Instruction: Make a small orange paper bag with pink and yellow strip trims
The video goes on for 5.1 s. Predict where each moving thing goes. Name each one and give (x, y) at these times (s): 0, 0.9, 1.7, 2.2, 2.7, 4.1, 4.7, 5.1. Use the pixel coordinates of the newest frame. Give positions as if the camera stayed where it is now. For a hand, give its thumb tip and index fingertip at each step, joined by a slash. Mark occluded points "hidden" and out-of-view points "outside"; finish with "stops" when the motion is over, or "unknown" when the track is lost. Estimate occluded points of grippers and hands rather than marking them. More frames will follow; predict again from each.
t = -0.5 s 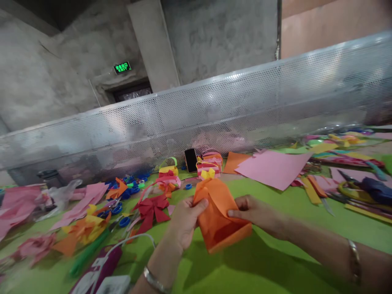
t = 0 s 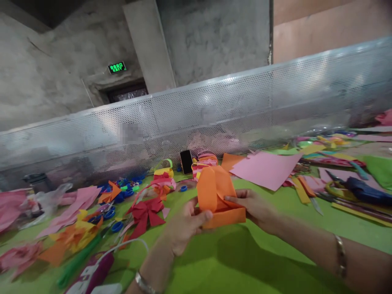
orange folded paper bag: (218, 198) (221, 203) (220, 206) (217, 207) (217, 203) (223, 229) (224, 235) (224, 234)
left hand: (216, 213)/(213, 200) (217, 211)/(219, 212) (215, 210)/(217, 207) (215, 210)/(215, 206) (208, 209)/(209, 204) (211, 228)/(212, 221) (210, 229)/(211, 231) (208, 231)/(213, 233)
right hand: (221, 198)/(222, 202) (222, 206)/(221, 205) (223, 210)/(219, 207) (223, 205)/(217, 203) (225, 205)/(217, 205) (233, 222)/(232, 224) (236, 225)/(235, 229) (238, 226)/(235, 229)

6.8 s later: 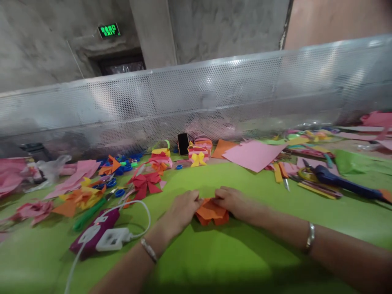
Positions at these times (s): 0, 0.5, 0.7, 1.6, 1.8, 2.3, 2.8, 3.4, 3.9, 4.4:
orange folded paper bag: (211, 212) (206, 193) (206, 195) (209, 202) (208, 204) (208, 205) (205, 207) (206, 197) (202, 183) (203, 180)
left hand: (203, 200)/(199, 207) (198, 191)/(195, 194) (198, 193)/(195, 193) (189, 195)/(198, 197) (189, 197)/(197, 202) (196, 194)/(199, 198) (204, 203)/(201, 190) (198, 199)/(197, 185) unknown
right hand: (216, 204)/(215, 209) (213, 189)/(215, 191) (213, 192)/(216, 192) (220, 189)/(213, 194) (221, 191)/(216, 197) (222, 196)/(216, 200) (219, 211)/(207, 200) (212, 192)/(210, 179) (207, 189)/(205, 182) (208, 186)/(208, 167)

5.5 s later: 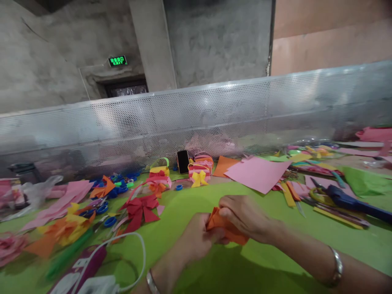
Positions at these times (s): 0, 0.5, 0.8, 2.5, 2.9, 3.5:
orange folded paper bag: (225, 226) (227, 228) (233, 233) hidden (201, 214) (201, 214)
short yellow paper strip: (288, 194) (288, 194) (288, 194) (288, 194) (284, 197) (201, 221)
left hand: (230, 232)/(229, 232) (233, 240)/(232, 231) (237, 234)/(238, 237) unknown
right hand: (218, 207)/(225, 218) (216, 208)/(225, 217) (219, 213)/(228, 219) (226, 186)/(223, 191) (274, 188)/(275, 184) (212, 223)/(220, 227)

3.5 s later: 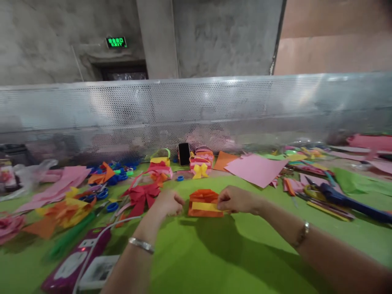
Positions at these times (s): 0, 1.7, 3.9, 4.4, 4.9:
large pink paper sheet: (257, 170) (256, 163) (243, 236) (230, 219) (255, 230)
short yellow paper strip: (205, 207) (268, 166) stops
right hand: (215, 210)/(222, 214) (257, 193)/(257, 187) outside (289, 227)/(274, 234) outside

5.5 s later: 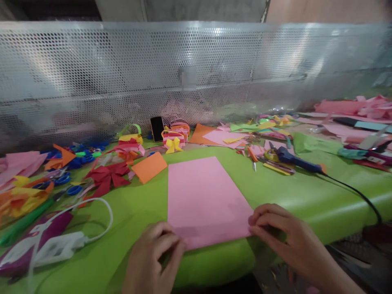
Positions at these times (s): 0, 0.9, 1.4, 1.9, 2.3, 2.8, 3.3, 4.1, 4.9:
large pink paper sheet: (205, 198) (202, 183) stops
left hand: (184, 242)/(184, 248) (182, 213)/(180, 225) (184, 215)/(181, 225) (184, 219)/(182, 228) (184, 218)/(182, 228) (185, 219)/(197, 209) (191, 232)/(207, 218) (157, 254)/(178, 233) (185, 223)/(191, 227)
right hand: (252, 226)/(256, 236) (239, 202)/(244, 212) (241, 206)/(252, 215) (239, 207)/(251, 216) (241, 205)/(251, 215) (245, 208)/(234, 212) (248, 226)/(228, 210) (209, 249)/(209, 218) (238, 217)/(228, 220)

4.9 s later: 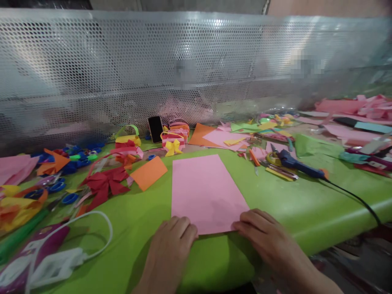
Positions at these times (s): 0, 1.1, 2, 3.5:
left hand: (188, 232)/(195, 236) (200, 228)/(208, 223) (184, 241)/(202, 228) (181, 227)/(185, 233)
right hand: (243, 228)/(232, 230) (227, 225)/(219, 226) (246, 222)/(230, 223) (240, 217)/(232, 221)

